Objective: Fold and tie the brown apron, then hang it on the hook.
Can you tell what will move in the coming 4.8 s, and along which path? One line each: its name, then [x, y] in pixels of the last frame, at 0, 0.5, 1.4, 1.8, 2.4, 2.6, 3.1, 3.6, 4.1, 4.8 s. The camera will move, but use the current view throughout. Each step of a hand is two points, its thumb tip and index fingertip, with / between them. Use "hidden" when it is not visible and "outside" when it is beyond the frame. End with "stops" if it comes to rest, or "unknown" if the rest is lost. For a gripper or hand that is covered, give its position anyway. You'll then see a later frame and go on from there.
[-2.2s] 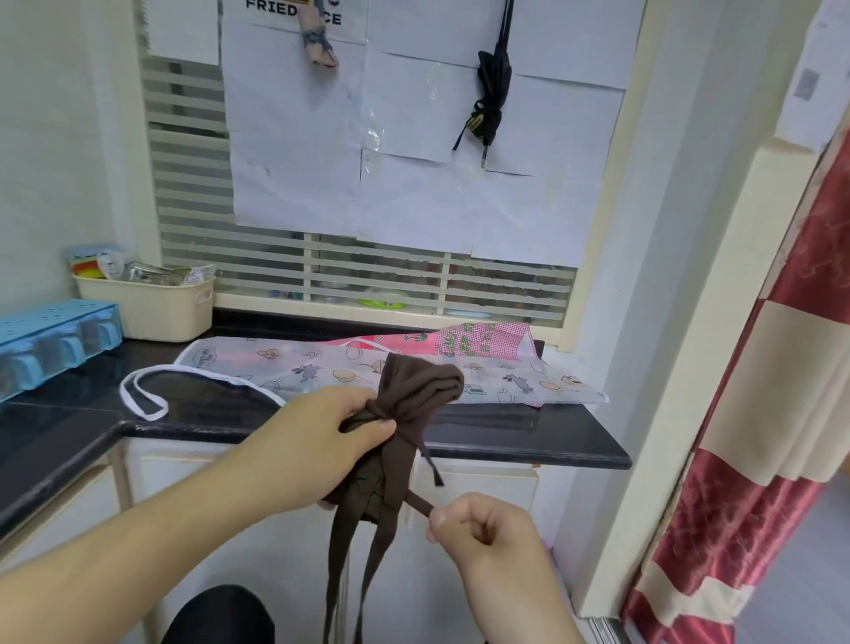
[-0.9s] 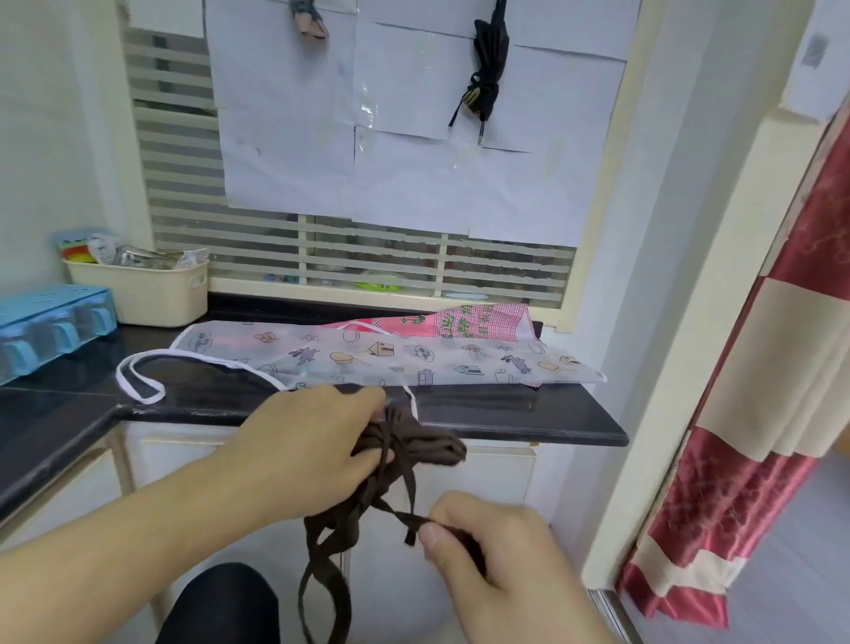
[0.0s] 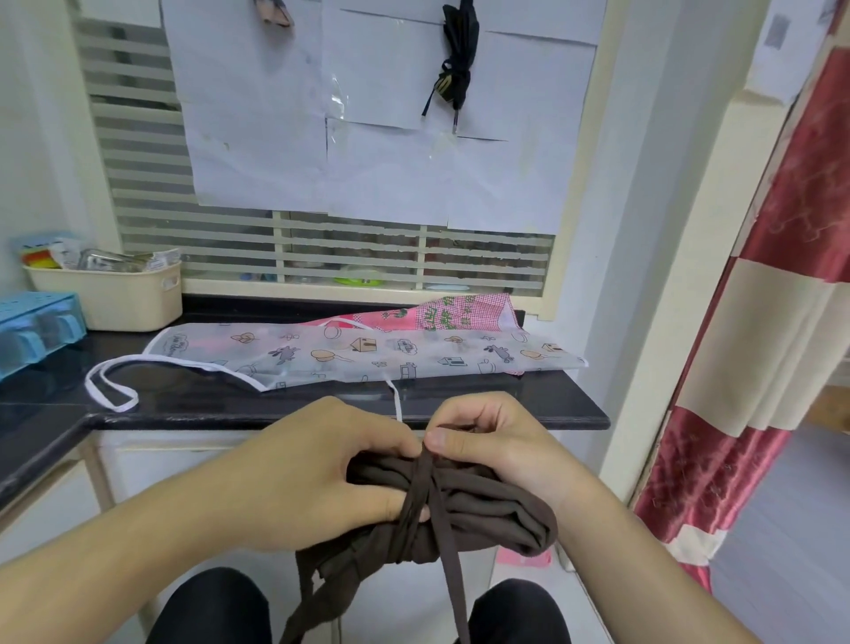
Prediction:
brown apron: [428, 511] [401, 470] [393, 450] [398, 442] [434, 466] [434, 477] [418, 533] [396, 541] [403, 555] [397, 533]
left hand: [424, 500]/[437, 490] [405, 454]/[397, 456] [391, 431]/[379, 440] [395, 425]/[380, 436] [392, 485]/[403, 449] [427, 459]/[428, 425] [436, 475]/[431, 479] [421, 457]/[440, 466] [434, 493]/[434, 503] [412, 439]/[409, 473]
right hand: [425, 435]/[424, 446] [473, 464]/[461, 526] [416, 516]/[422, 492] [466, 439]/[467, 491] [469, 447]/[509, 482] [462, 460]/[500, 480] [438, 474]/[483, 482] [431, 469]/[420, 458] [426, 448]/[403, 454] [438, 420]/[423, 426]

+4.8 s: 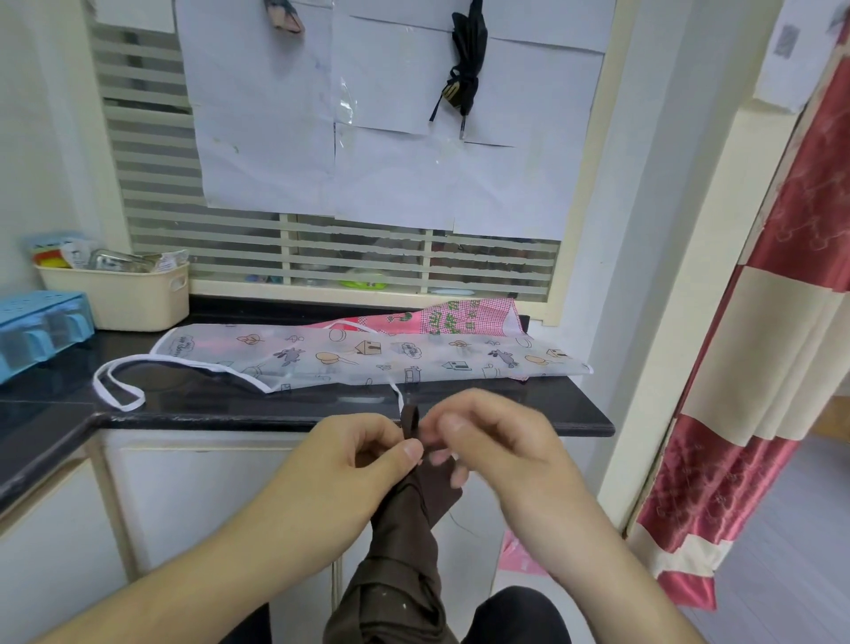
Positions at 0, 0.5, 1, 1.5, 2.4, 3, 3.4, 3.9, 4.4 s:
brown apron: [402, 538] [405, 541] [396, 522] [403, 532] [413, 505] [415, 519] [422, 523] [428, 509] [421, 518]
left hand: [417, 443]/[414, 477] [423, 456]/[411, 500] [393, 457]/[403, 440] [426, 479]/[409, 464] [375, 479]/[368, 477] [358, 469]/[365, 483] [351, 474]/[359, 487] [367, 487]/[380, 491] [369, 489]/[375, 494]
right hand: [445, 425]/[429, 430] [429, 468]/[411, 464] [427, 462]/[411, 472] [424, 452]/[410, 469] [471, 457]/[473, 480] [486, 467]/[488, 490] [510, 476]/[505, 493] [486, 436]/[470, 453] [485, 439]/[468, 457]

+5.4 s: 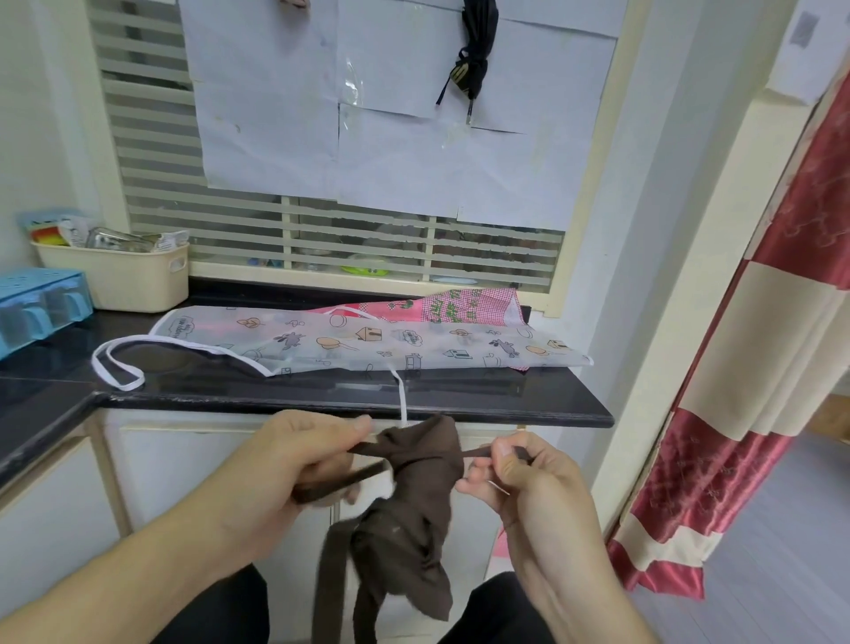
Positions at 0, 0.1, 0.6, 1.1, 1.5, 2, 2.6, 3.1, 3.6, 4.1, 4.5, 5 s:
brown apron: [418, 509] [478, 501] [433, 496] [454, 527] [424, 550] [422, 553] [427, 527] [424, 525] [375, 530] [402, 522] [380, 502] [385, 527]
left hand: [371, 420]/[297, 473] [335, 406]/[257, 438] [306, 366]/[269, 414] [404, 473]/[415, 470] [393, 436]/[440, 412] [404, 439]/[441, 412] [414, 416]/[391, 446] [391, 448]/[404, 469] [401, 399]/[408, 426] [415, 445]/[430, 423] [385, 413]/[407, 417] [391, 429]/[394, 455]
right hand: [501, 448]/[489, 458] [541, 442]/[530, 454] [501, 446]/[495, 462] [473, 434]/[472, 455] [424, 454]/[425, 417] [423, 441]/[418, 482] [447, 422]/[437, 444] [462, 424]/[477, 462] [405, 452]/[393, 444] [434, 426]/[427, 457] [446, 425]/[431, 421] [445, 457]/[452, 478]

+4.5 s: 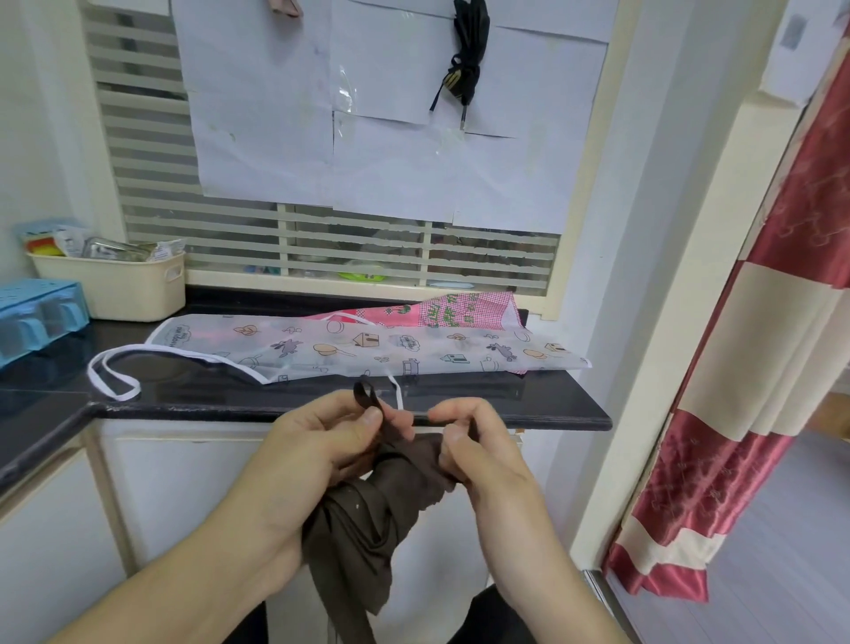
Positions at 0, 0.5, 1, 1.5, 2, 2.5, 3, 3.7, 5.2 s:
brown apron: [376, 511] [381, 536] [387, 576] [401, 570] [395, 570] [385, 565] [394, 570] [406, 543] [401, 541]
left hand: [380, 421]/[402, 425] [386, 437]/[389, 463] [411, 509]/[407, 545] [419, 486]/[409, 528] [409, 474]/[413, 501] [406, 471]/[406, 503] [420, 494]/[397, 530] [418, 485]/[410, 481] [392, 484]/[397, 491]
right hand: [441, 432]/[426, 428] [441, 464]/[448, 485] [408, 488]/[416, 493] [424, 463]/[438, 437] [425, 498]/[417, 476] [433, 498]/[417, 478] [423, 510]/[410, 496] [435, 481]/[418, 482] [429, 489]/[412, 501]

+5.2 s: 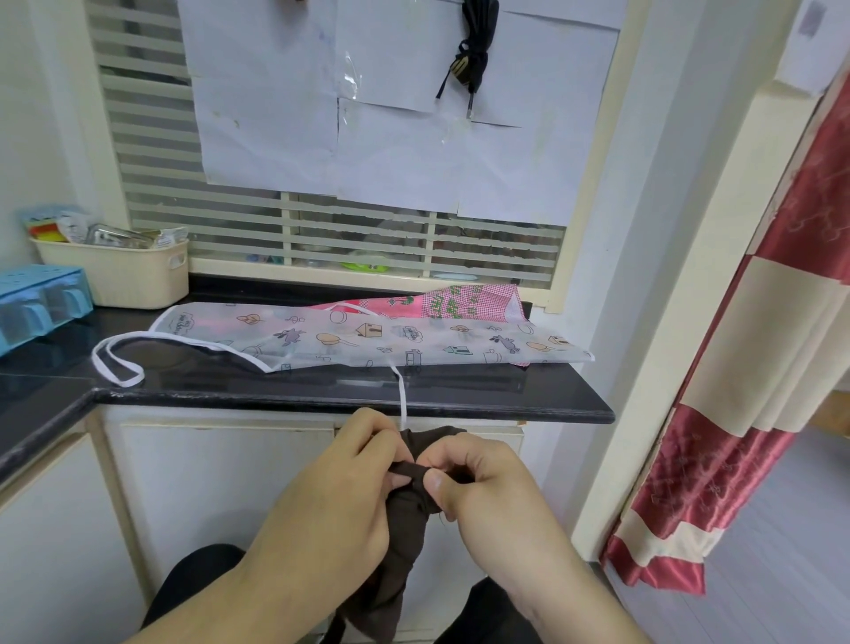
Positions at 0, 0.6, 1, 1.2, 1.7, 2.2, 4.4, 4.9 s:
brown apron: [402, 528] [409, 505] [429, 476] [432, 467] [430, 492] [431, 490] [365, 314] hidden
left hand: [395, 472]/[400, 478] [398, 460]/[411, 455] [413, 467]/[407, 465] [428, 469]/[411, 477] [408, 476]/[400, 492] [401, 481]/[396, 493] [370, 286]/[362, 288] unknown
right hand: [431, 478]/[414, 489] [443, 478]/[416, 494] [441, 465]/[410, 479] [447, 461]/[417, 476] [465, 470]/[463, 454] [473, 471]/[472, 458] unknown

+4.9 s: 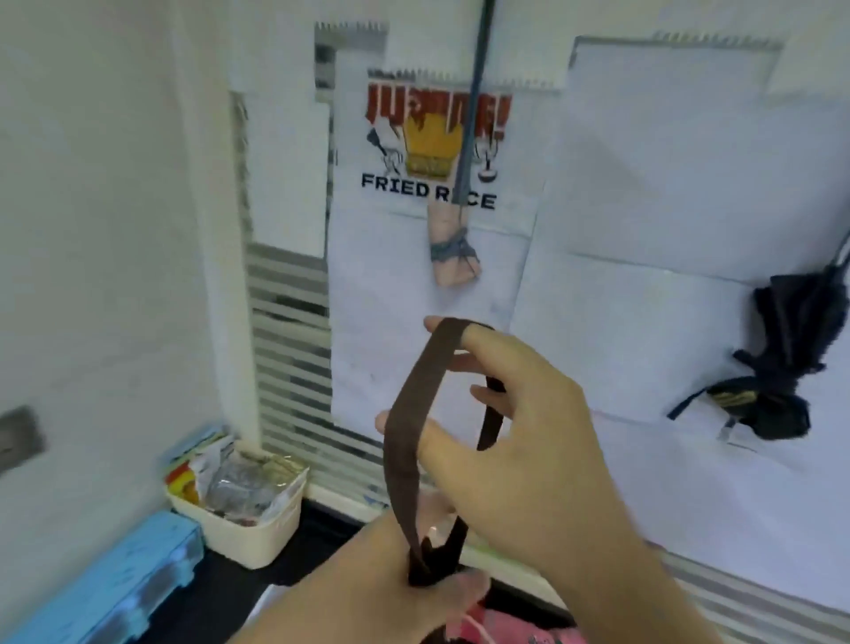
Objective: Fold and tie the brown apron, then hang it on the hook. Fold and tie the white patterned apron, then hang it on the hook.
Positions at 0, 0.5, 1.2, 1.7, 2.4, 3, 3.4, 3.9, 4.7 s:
white patterned apron: [266, 604] [266, 604] [266, 604] [266, 604] [266, 604] outside [588, 612] [593, 534] [469, 572]

